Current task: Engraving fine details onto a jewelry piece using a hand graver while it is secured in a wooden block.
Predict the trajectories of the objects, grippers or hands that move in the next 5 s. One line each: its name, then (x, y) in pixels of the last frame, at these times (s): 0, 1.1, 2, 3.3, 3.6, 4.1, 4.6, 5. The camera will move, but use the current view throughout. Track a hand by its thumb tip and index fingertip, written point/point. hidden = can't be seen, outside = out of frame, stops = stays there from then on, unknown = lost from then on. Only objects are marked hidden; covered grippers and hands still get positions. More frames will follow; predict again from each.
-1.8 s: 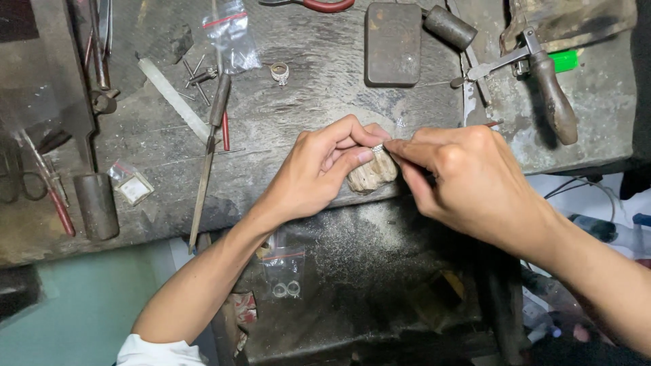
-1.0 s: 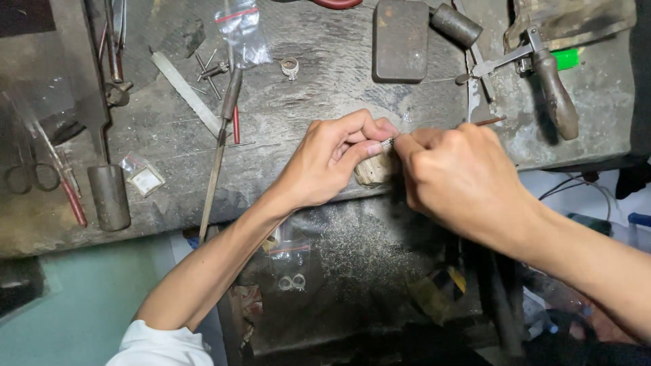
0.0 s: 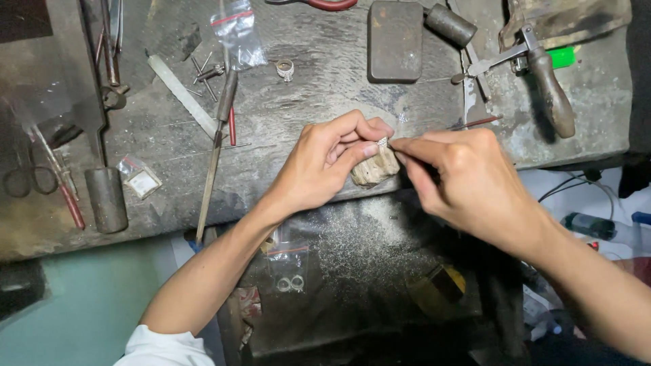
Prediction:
right hand: (406, 161)/(390, 148) (401, 152)/(387, 143) (403, 157)/(403, 157) (410, 163)/(417, 166) (405, 157)/(416, 165) (406, 155)/(422, 171) (412, 154)/(424, 170) (404, 149)/(412, 163)

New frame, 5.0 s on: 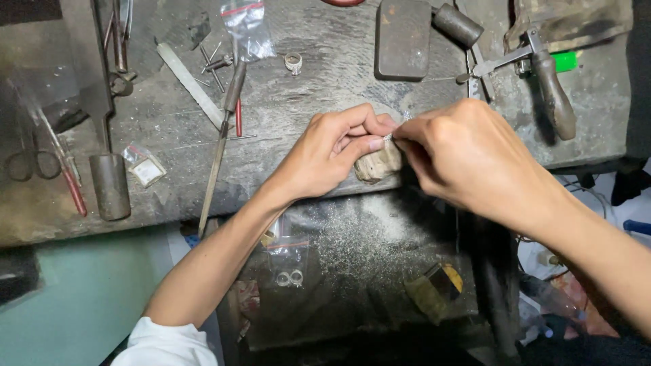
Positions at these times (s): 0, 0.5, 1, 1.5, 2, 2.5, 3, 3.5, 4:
right hand: (411, 145)/(418, 158) (408, 144)/(394, 138) (406, 142)/(395, 137) (407, 144)/(422, 163) (417, 149)/(432, 171) (410, 158)/(403, 139) (410, 165)/(404, 143) (414, 156)/(426, 167) (409, 144)/(416, 157)

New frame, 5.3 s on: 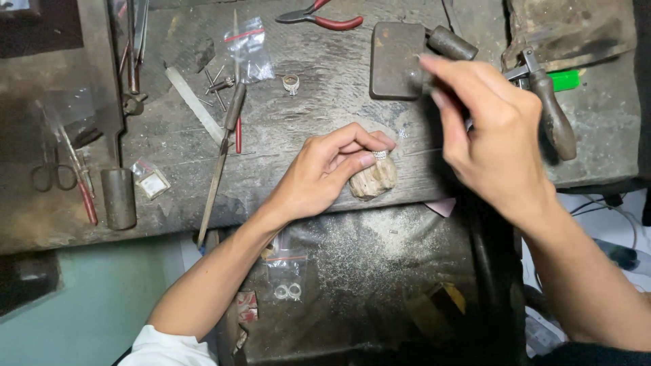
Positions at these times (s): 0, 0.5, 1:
right hand: (442, 90)/(425, 61) (380, 46)/(378, 36) (462, 11)/outside

